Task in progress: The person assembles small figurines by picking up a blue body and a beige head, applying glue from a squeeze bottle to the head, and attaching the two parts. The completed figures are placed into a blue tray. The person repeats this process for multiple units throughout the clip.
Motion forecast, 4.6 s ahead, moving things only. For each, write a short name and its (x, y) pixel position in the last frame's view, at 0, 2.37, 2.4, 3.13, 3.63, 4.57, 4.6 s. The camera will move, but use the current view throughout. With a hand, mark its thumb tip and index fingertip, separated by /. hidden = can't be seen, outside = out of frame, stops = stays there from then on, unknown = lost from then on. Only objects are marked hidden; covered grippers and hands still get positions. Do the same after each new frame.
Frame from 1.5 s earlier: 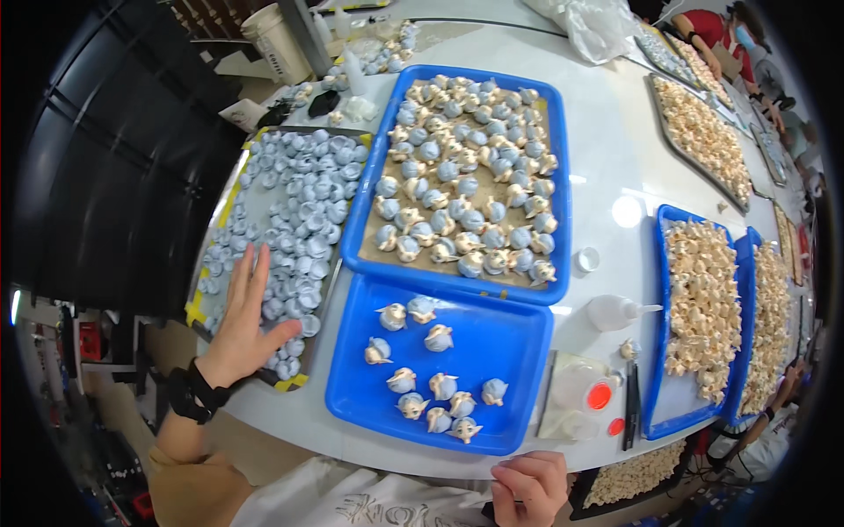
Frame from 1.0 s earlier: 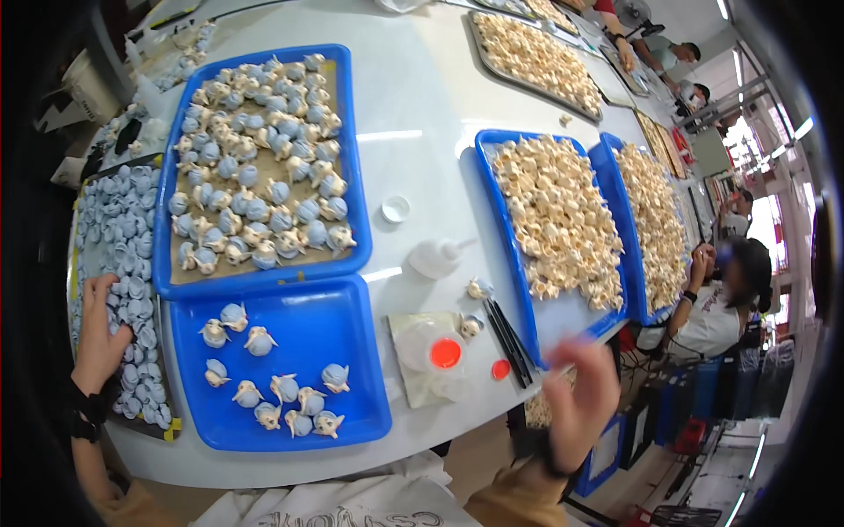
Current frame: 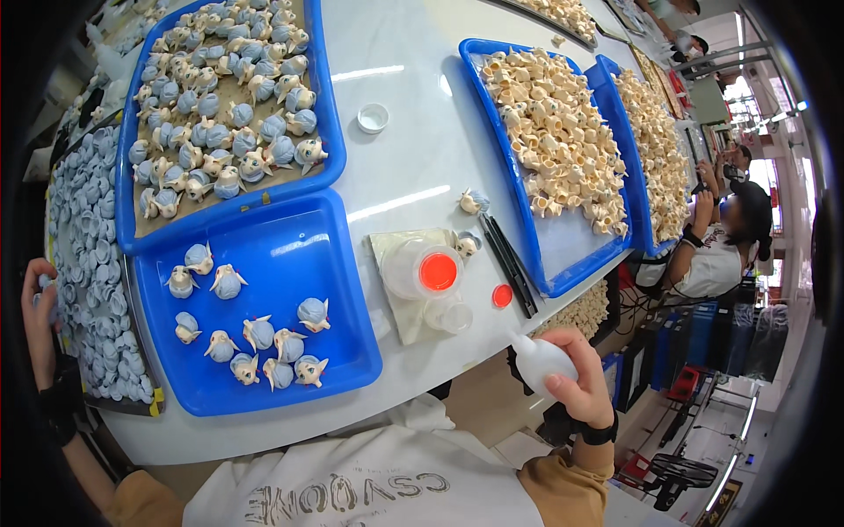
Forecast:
translucent glue squeeze bottle: (543, 365) (430, 159) stops
handful of light blue figurine parts: (48, 298) (275, 435) (272, 435) (301, 419) (324, 436) (299, 410) (299, 410)
left hand: (49, 286)/(49, 276) (240, 434)/(291, 411) (243, 433)/(295, 410) (275, 447)/(323, 384) (306, 449)/(355, 409) (265, 359)/(317, 362) (265, 359)/(320, 360)
right hand: (547, 380)/(542, 341) (473, 197)/(479, 147) (486, 205)/(491, 148) (309, 440)/(310, 402) (338, 463)/(340, 414) (357, 445)/(354, 413) (357, 444)/(351, 410)

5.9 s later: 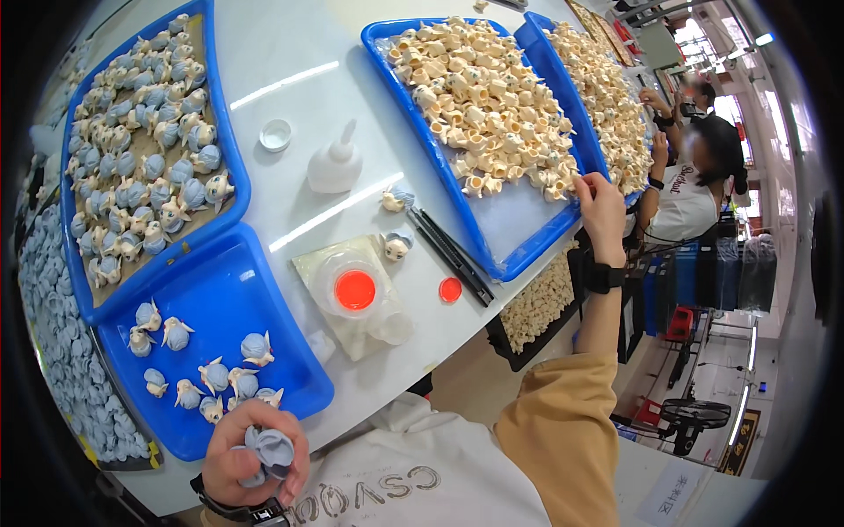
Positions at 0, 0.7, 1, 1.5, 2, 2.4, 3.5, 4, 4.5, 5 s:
handful of light blue figurine parts: (266, 452) (288, 447) (309, 462) (280, 456) (259, 448) (254, 450) (287, 445) (275, 452) (190, 472) (255, 452)
beige figurine head: (580, 187) (556, 325) (372, 470) (444, 344) (427, 331) (418, 331) (374, 457) (317, 452) (266, 385) (267, 378)
left hand: (245, 457)/(282, 432) (295, 466)/(322, 427) (326, 493)/(350, 450) (300, 492)/(308, 443) (283, 490)/(267, 430) (278, 488)/(266, 435) (307, 469)/(322, 430) (314, 462)/(323, 430) (166, 469)/(182, 437) (252, 464)/(273, 421)
right hand: (581, 184)/(585, 181) (563, 333)/(562, 309) (380, 481)/(389, 480) (440, 360)/(454, 334) (427, 348)/(432, 321) (426, 346)/(417, 319) (370, 466)/(383, 443) (313, 474)/(312, 438) (293, 415)/(265, 380) (549, 199)/(560, 192)

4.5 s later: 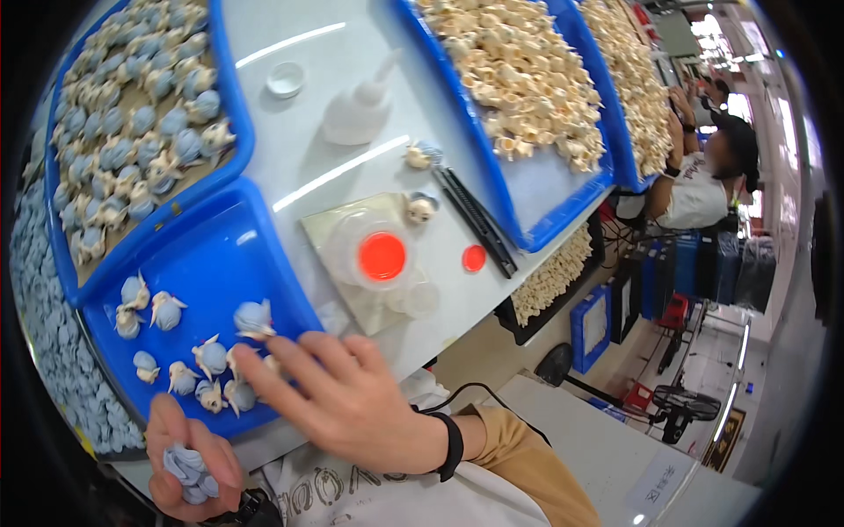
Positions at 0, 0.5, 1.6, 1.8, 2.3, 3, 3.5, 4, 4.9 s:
handful of light blue figurine parts: (190, 473) (262, 446) (300, 452) (287, 440) (270, 429) (261, 427) (259, 430) (276, 435) (284, 447)
beige figurine head: hidden (582, 169) (373, 447) (479, 362) (454, 311) (444, 307) (454, 314) (454, 312) (336, 450)
left hand: (164, 473)/(178, 431) (260, 461)/(281, 409) (331, 481)/(348, 438) (314, 466)/(321, 425) (292, 453)/(296, 403) (279, 453)/(291, 399) (280, 458)/(291, 403) (300, 466)/(304, 411) (327, 461)/(325, 426)
right hand: (301, 398)/(270, 360) (571, 174)/(583, 168) (377, 454)/(381, 435) (466, 368)/(495, 344) (460, 326)/(468, 292) (455, 328)/(455, 287) (465, 332)/(466, 291) (466, 327)/(467, 300) (336, 457)/(331, 418)

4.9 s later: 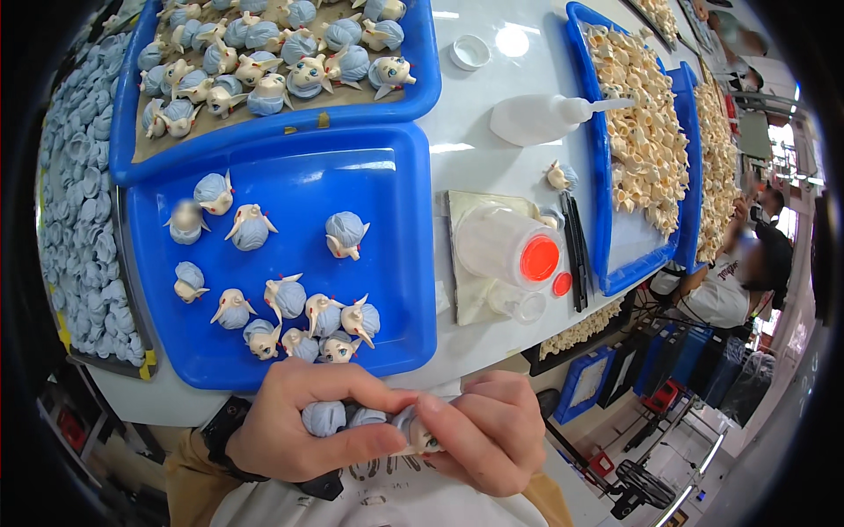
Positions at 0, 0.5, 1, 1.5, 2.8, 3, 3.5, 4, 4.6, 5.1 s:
handful of light blue figurine parts: (351, 419) (229, 390) (347, 416) (356, 402) (364, 411) (364, 415) (361, 410) (375, 405) (353, 431) (255, 415)
beige figurine head: (422, 433) (380, 348) (371, 327) stops
beige figurine head: hidden hidden hidden (677, 264) (534, 317) (537, 320) (542, 326) (456, 436) (416, 446) (397, 336)
left hand: (401, 443)/(405, 406) (190, 382)/(250, 326) (358, 435)/(385, 392) (376, 418)/(414, 388) (406, 457)/(381, 389) (409, 463)/(382, 392) (393, 453)/(393, 388) (414, 442)/(420, 386) (410, 453)/(400, 423) (277, 423)/(263, 363)
right hand: (398, 440)/(426, 399) (392, 369)/(396, 315) (665, 241)/(673, 222) (677, 269)/(684, 265) (522, 328)/(550, 294) (527, 332)/(558, 300) (530, 335)/(561, 316) (438, 448)/(466, 421) (413, 435)/(415, 403) (425, 433)/(424, 389)

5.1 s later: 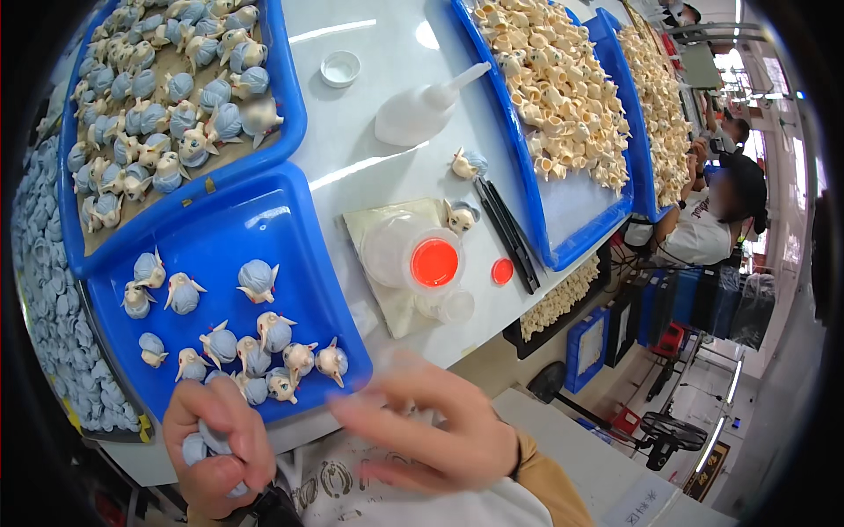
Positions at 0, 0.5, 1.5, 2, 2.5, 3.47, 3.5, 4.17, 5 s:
handful of light blue figurine parts: (211, 452) (240, 433) (287, 468) (312, 483) (311, 482) (254, 431) (259, 432) (299, 429) (295, 451)
beige figurine head: hidden hidden (397, 492) (393, 483) (392, 468) (477, 317) (477, 317) (488, 321) (352, 456)
left hand: (225, 457)/(213, 408) (179, 394)/(250, 381) (336, 499)/(344, 466) (348, 516)/(369, 456) (352, 507)/(372, 459) (248, 451)/(290, 407) (258, 452)/(294, 407) (348, 469)/(331, 407) (339, 471)/(362, 447)
right hand: (375, 452)/(353, 414) (651, 273)/(657, 238) (377, 506)/(373, 504) (393, 487)/(405, 468) (404, 521)/(397, 469) (478, 334)/(486, 304) (478, 334)/(484, 303) (477, 338)/(501, 314) (386, 459)/(363, 450)

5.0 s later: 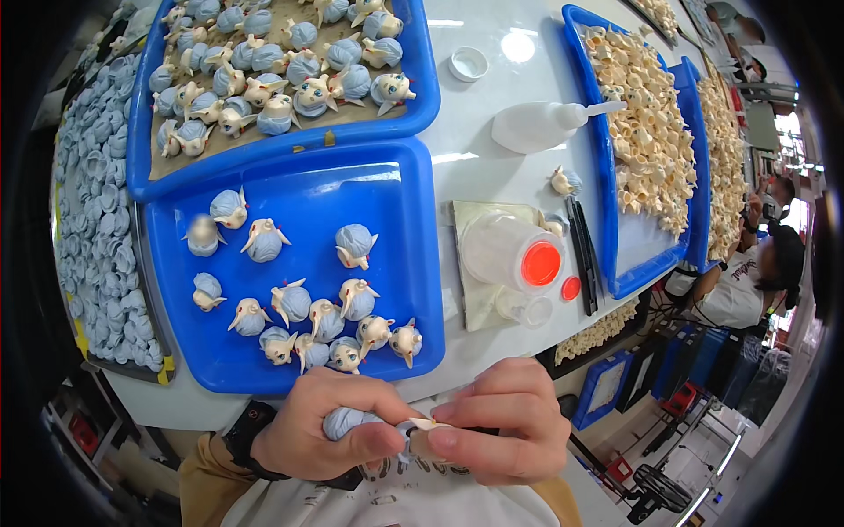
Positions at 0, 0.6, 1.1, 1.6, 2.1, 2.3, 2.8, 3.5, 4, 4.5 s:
handful of light blue figurine parts: (351, 423) (343, 416) (229, 395) (327, 430) (371, 429) (371, 453) (363, 416) (362, 419) (367, 417) (375, 421)
beige figurine head: (422, 432) (405, 425) (399, 336) (396, 252) stops
beige figurine head: hidden hidden hidden hidden (676, 334) (439, 463) (586, 369) (540, 318) (547, 322) (462, 433)
left hand: (402, 447)/(417, 427) (395, 418)/(407, 428) (214, 406)/(233, 308) (347, 454)/(344, 375) (403, 449)/(427, 410) (415, 478)/(436, 438) (401, 444)/(404, 394) (387, 452)/(393, 391) (397, 443)/(399, 392) (417, 445)/(426, 391)
right hand: (438, 442)/(432, 428) (395, 465)/(411, 429) (392, 377)/(394, 321) (674, 234)/(687, 223) (680, 321)/(699, 318) (430, 485)/(426, 482) (547, 386)/(600, 355) (528, 334)/(551, 307) (533, 333)/(563, 313) (439, 454)/(471, 429)

